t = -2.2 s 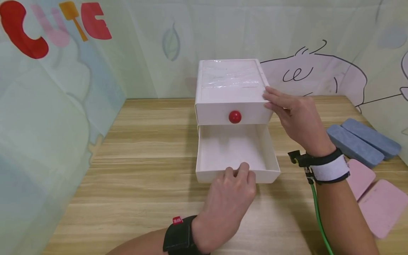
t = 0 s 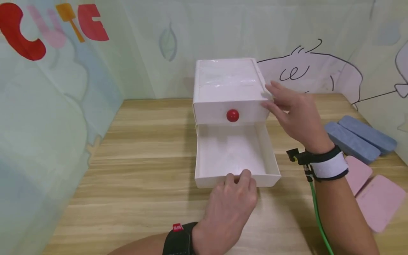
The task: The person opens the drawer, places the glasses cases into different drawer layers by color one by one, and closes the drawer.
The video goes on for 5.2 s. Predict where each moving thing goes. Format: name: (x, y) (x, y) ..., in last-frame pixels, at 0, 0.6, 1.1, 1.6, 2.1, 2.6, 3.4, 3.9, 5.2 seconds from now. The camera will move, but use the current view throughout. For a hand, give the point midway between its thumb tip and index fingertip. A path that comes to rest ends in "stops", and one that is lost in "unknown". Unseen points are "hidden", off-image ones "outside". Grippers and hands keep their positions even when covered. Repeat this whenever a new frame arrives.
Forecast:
blue glasses case: (352, 142) (352, 142) (352, 142) (335, 143) (333, 139) (323, 127) (282, 122) (247, 134) (221, 144)
right hand: (258, 96) (299, 115) (329, 130) (336, 140) (332, 133) (322, 123) (303, 123) (268, 139) (223, 151)

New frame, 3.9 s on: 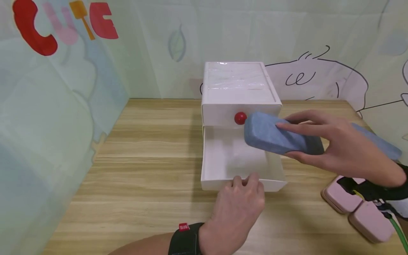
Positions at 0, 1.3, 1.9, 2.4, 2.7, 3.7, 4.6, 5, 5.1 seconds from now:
blue glasses case: (283, 137) (234, 146) (234, 148) (234, 145) (234, 143) (234, 138) stops
right hand: (277, 143) (230, 153) (227, 152) (226, 152) (227, 150) (227, 144) (275, 132) (298, 126) (306, 125)

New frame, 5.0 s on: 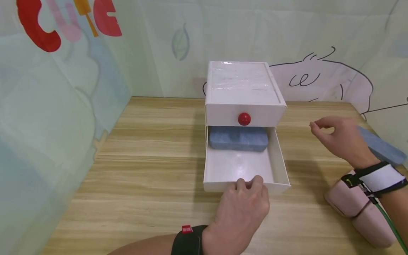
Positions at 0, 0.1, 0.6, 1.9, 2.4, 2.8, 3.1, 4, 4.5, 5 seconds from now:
blue glasses case: (381, 147) (381, 147) (381, 147) hidden (368, 144) (369, 145) (368, 144) (368, 141) (366, 137) (363, 135)
right hand: (301, 127) (309, 126) (334, 124) unknown

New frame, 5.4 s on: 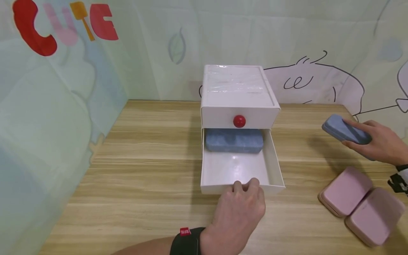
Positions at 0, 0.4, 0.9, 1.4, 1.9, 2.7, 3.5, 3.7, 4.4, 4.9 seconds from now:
blue glasses case: (349, 134) (348, 133) (344, 133) (341, 136) (337, 138) (329, 139) (311, 145) (307, 145) (288, 147) (270, 149)
right hand: (334, 130) (333, 130) (329, 133) (326, 135) (323, 137) (315, 140) (299, 147) (294, 148) (274, 150) (258, 152)

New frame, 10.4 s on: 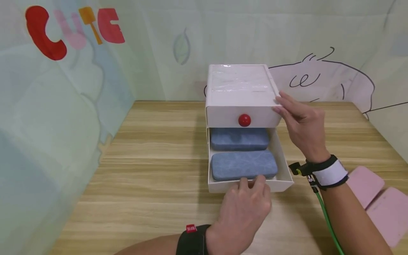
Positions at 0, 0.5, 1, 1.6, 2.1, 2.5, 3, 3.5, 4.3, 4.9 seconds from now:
white plastic drawer: (247, 165) (248, 164) (247, 163) (246, 162) (245, 158) (246, 157) (246, 155) (246, 153) (244, 150) (243, 147)
left hand: (248, 191) (249, 190) (248, 190) (246, 187) (243, 181) (243, 180) (242, 176) (242, 171) (240, 162) (238, 157)

